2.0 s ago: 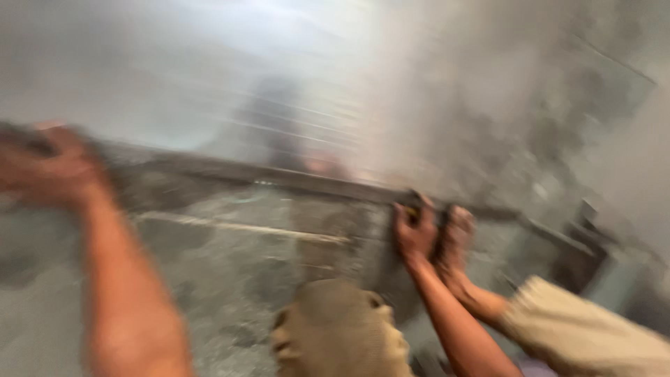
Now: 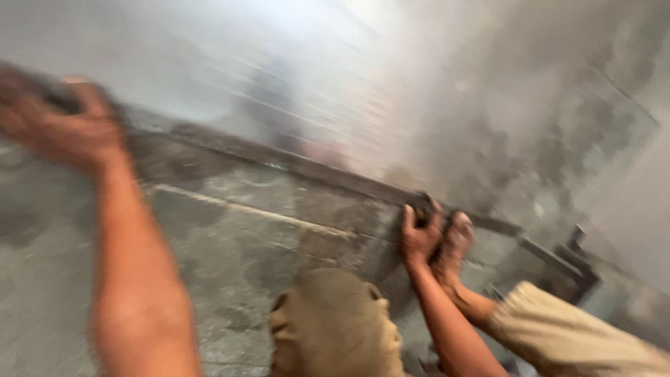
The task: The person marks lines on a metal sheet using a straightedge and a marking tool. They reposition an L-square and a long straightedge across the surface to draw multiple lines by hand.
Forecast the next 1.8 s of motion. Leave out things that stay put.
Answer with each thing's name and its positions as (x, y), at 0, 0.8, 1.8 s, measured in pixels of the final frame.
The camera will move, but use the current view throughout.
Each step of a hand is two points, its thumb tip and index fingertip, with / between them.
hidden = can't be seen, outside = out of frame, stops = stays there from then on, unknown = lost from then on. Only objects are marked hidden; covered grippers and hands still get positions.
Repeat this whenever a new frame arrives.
long serrated steel straightedge: (246, 151) (30, 66) (71, 75)
small thin metal scriber: (422, 213) outside (350, 153)
left hand: (67, 79)/outside (63, 56)/outside (73, 64)/outside
right hand: (409, 208)/(431, 198) outside (362, 155)/(324, 141)

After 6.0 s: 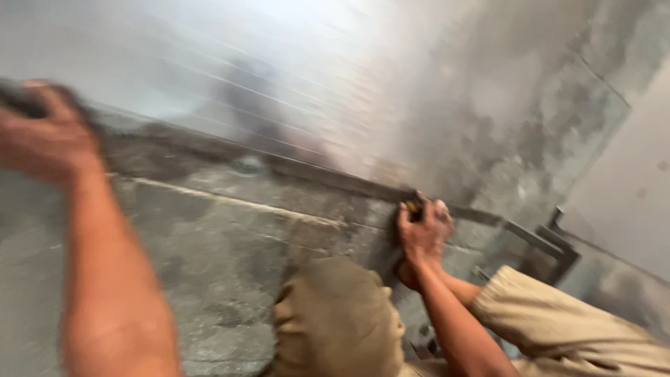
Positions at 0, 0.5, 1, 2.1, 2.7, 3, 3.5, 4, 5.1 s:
long serrated steel straightedge: (241, 156) (118, 111) (10, 62) (20, 63) (115, 112) (142, 118) (203, 142) (255, 162) (497, 58)
small thin metal scriber: (417, 207) outside outside (260, 107) (295, 139) (434, 192) (379, 183) (487, 197) (427, 228)
left hand: (39, 82)/outside (28, 62)/outside (45, 64)/outside (33, 67)/outside (33, 76)/outside (43, 79)/outside unknown
right hand: (408, 206)/(424, 195) outside outside (269, 107)/(228, 95) (322, 149)/(287, 135) (446, 195)/(419, 183) (404, 191)/(376, 179) (492, 215)/(493, 194) (425, 223)/(425, 216)

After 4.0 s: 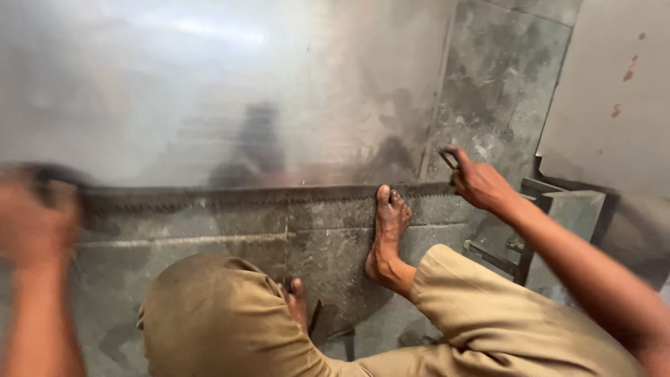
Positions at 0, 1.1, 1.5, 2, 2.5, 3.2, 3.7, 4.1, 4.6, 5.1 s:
long serrated steel straightedge: (188, 198) (409, 19) outside outside outside outside outside outside outside outside
small thin metal scriber: (448, 160) (402, 210) (396, 195) (434, 123) (487, 22) (362, 157) (366, 153) (381, 151) (382, 151) (372, 155)
left hand: (85, 178)/(47, 169) outside outside outside outside outside outside outside outside outside
right hand: (459, 177)/(454, 155) (396, 206)/(399, 199) (395, 190)/(394, 189) outside (473, 25)/(480, 20) (355, 144)/(373, 163) (358, 145)/(376, 163) (373, 140)/(388, 159) (376, 141)/(390, 161) (361, 146)/(378, 166)

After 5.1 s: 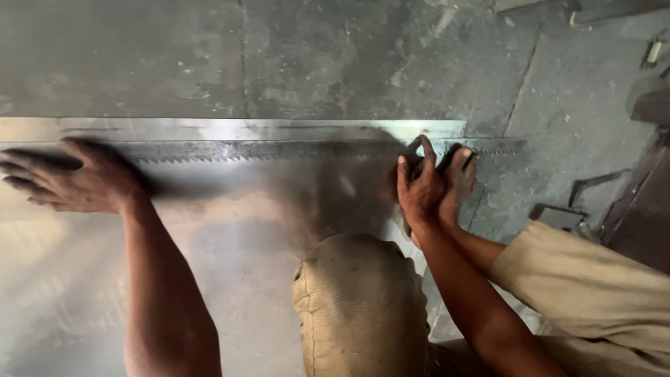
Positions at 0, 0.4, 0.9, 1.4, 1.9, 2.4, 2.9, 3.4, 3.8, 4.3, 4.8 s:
long serrated steel straightedge: (188, 152) (195, 150) (145, 145) (113, 136) (121, 138) (151, 138) (128, 138) (156, 140) (157, 138) (153, 212) (228, 324)
small thin metal scriber: (415, 150) (414, 148) (426, 136) (153, 97) (120, 121) (471, 118) (161, 100) (340, 120) (521, 102) (397, 127) (234, 86)
left hand: (54, 130)/outside (55, 128)/outside (74, 128)/(12, 144) (61, 122)/outside (54, 121)/outside (79, 131)/(15, 141) (57, 126)/outside (71, 129)/(8, 141) (63, 130)/outside (165, 222)/(127, 211) (234, 339)/(225, 354)
right hand: (403, 163)/(428, 142) (402, 161)/(424, 141) (407, 123)/(425, 109) (170, 96)/(152, 88) (145, 110)/(106, 121) (505, 117)/(456, 114) (183, 94)/(151, 90) (382, 118)/(334, 123) (533, 115)/(535, 91) (409, 147)/(393, 128) (243, 101)/(230, 81)

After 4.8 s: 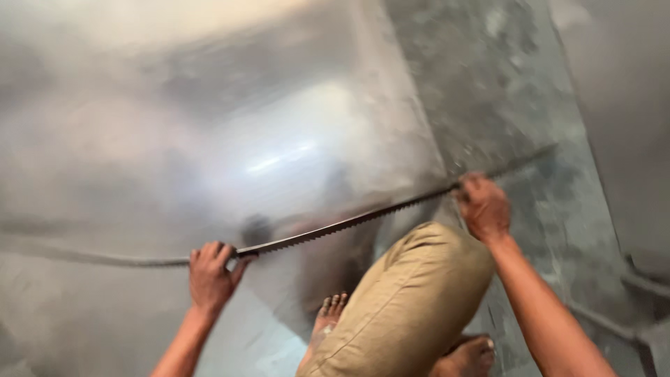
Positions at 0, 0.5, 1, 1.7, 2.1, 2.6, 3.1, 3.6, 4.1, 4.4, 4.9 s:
long serrated steel straightedge: (272, 247) (135, 274) outside (56, 369) outside (65, 374) (84, 369) (84, 368) (79, 360) (78, 362) outside
small thin metal scriber: (461, 190) (381, 176) (310, 164) hidden hidden (31, 307) (44, 298) (50, 297) (30, 318) (30, 319) (30, 302)
left hand: (254, 258)/(233, 256) (163, 335)/(164, 356) (107, 370)/outside (196, 367)/outside (199, 374)/outside outside outside outside outside outside outside
right hand: (453, 197)/(462, 187) (365, 195)/(369, 180) (307, 175)/(316, 157) outside (16, 312)/(3, 316) (39, 312)/(30, 309) (51, 304)/(44, 301) (58, 304)/(39, 298) (37, 325)/(8, 325) (37, 323)/(8, 325) (37, 312)/(25, 309)

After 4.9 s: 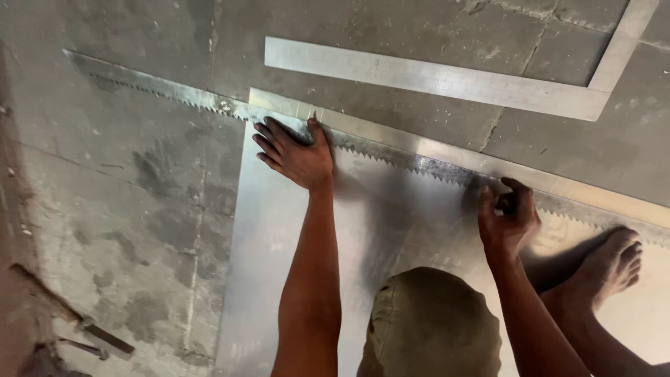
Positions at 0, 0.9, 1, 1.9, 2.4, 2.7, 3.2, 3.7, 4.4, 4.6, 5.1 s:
long serrated steel straightedge: (351, 145) (367, 153) (369, 154) (391, 162) (391, 161) (387, 159) (339, 141) (295, 121) (280, 118) (284, 118) (353, 143)
small thin metal scriber: (502, 204) (421, 196) (420, 196) (468, 201) (472, 198) (474, 196) (448, 131) (304, 102) (244, 95) (242, 93) (618, 207)
right hand: (488, 186)/(503, 180) (430, 208)/(423, 195) (428, 207)/(420, 193) (455, 191)/(479, 177) (457, 189)/(481, 173) (460, 190)/(482, 177) (454, 143)/(447, 126) (329, 106)/(303, 95) (259, 98)/(238, 88) (256, 94)/(233, 86) (661, 226)/(601, 195)

